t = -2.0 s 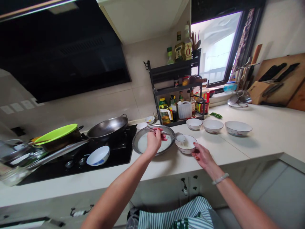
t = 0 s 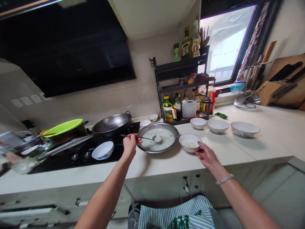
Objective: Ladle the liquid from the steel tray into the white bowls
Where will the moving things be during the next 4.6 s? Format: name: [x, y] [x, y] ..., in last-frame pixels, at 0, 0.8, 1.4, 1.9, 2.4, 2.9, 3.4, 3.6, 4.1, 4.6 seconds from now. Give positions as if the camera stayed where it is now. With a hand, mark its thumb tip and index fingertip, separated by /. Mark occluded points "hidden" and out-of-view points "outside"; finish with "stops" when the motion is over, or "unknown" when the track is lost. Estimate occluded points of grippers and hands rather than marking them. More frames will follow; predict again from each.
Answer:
steel ladle: [147, 139] [151, 137] [173, 131] [184, 141] [152, 134] [149, 140] [149, 138] [149, 138] [151, 137] [168, 132]
left hand: [135, 135]/[137, 135] [138, 133]/[141, 133] [161, 125]/[165, 127] [182, 147]/[185, 146] [143, 130]/[145, 132] [139, 135]/[141, 136] [137, 134]/[139, 134] [137, 134]/[139, 134] [138, 133]/[140, 133] [155, 124]/[157, 126]

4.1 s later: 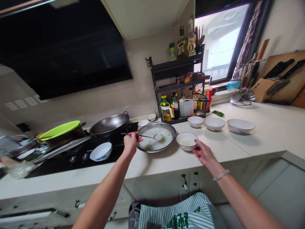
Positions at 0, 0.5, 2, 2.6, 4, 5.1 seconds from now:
steel ladle: [149, 137] [165, 131] [146, 140] [143, 138] [146, 136] [172, 133]
left hand: [135, 133]/[138, 133] [152, 124]/[154, 126] [141, 136]/[142, 138] [132, 134]/[135, 134] [134, 132]/[136, 132] [166, 127]/[169, 129]

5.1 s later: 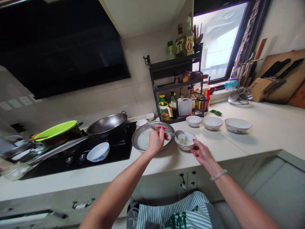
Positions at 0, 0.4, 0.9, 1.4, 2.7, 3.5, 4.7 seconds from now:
steel ladle: [170, 132] [175, 137] [148, 132] [140, 140] [144, 139] [139, 138] [143, 138]
left hand: [163, 127]/[166, 129] [172, 140]/[175, 140] [136, 129]/[139, 130] [132, 136]/[135, 137] [134, 135]/[136, 135] [129, 135]/[131, 135] [130, 133]/[133, 133]

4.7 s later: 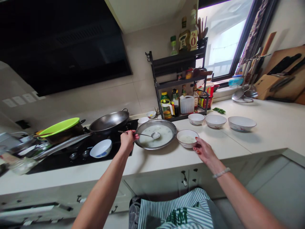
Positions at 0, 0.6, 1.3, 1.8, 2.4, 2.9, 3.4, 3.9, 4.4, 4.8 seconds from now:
steel ladle: [145, 135] [147, 134] [160, 127] [178, 133] [154, 129] [144, 136] [145, 135] [147, 134] [148, 133] [156, 130]
left hand: [132, 131]/[135, 131] [134, 130]/[136, 130] [146, 122]/[148, 122] [175, 133]/[177, 133] [142, 125]/[145, 126] [137, 132]/[139, 133] [132, 132]/[135, 132] [134, 130]/[136, 131] [135, 130]/[137, 130] [143, 125]/[145, 125]

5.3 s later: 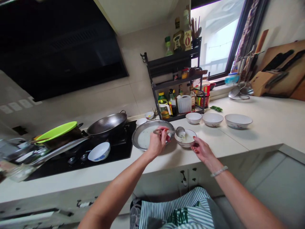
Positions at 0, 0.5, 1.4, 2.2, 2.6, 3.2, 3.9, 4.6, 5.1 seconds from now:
steel ladle: [172, 132] [159, 128] [142, 138] [144, 136] [144, 135] [145, 135] [146, 133] [167, 128] [174, 134]
left hand: [167, 130]/[169, 130] [146, 125]/[148, 127] [130, 134]/[133, 135] [130, 133]/[133, 132] [131, 132]/[133, 131] [131, 131]/[134, 131] [133, 129]/[135, 129] [155, 122]/[159, 124] [168, 135]/[171, 134]

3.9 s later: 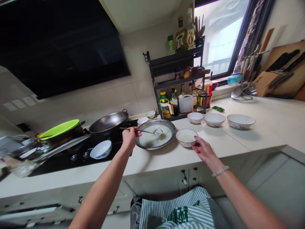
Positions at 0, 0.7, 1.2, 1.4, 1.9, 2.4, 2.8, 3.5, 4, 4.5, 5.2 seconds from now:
steel ladle: [148, 132] [169, 127] [175, 133] [164, 129] [142, 133] [145, 134] [144, 134] [145, 133] [148, 132] [168, 129] [159, 130]
left hand: [135, 128]/[137, 128] [157, 121]/[160, 123] [170, 134]/[173, 133] [153, 126]/[156, 127] [135, 132]/[138, 132] [138, 131]/[141, 132] [132, 132]/[135, 131] [133, 130]/[135, 130] [136, 128]/[138, 128] [157, 123]/[161, 125] [145, 127]/[148, 128]

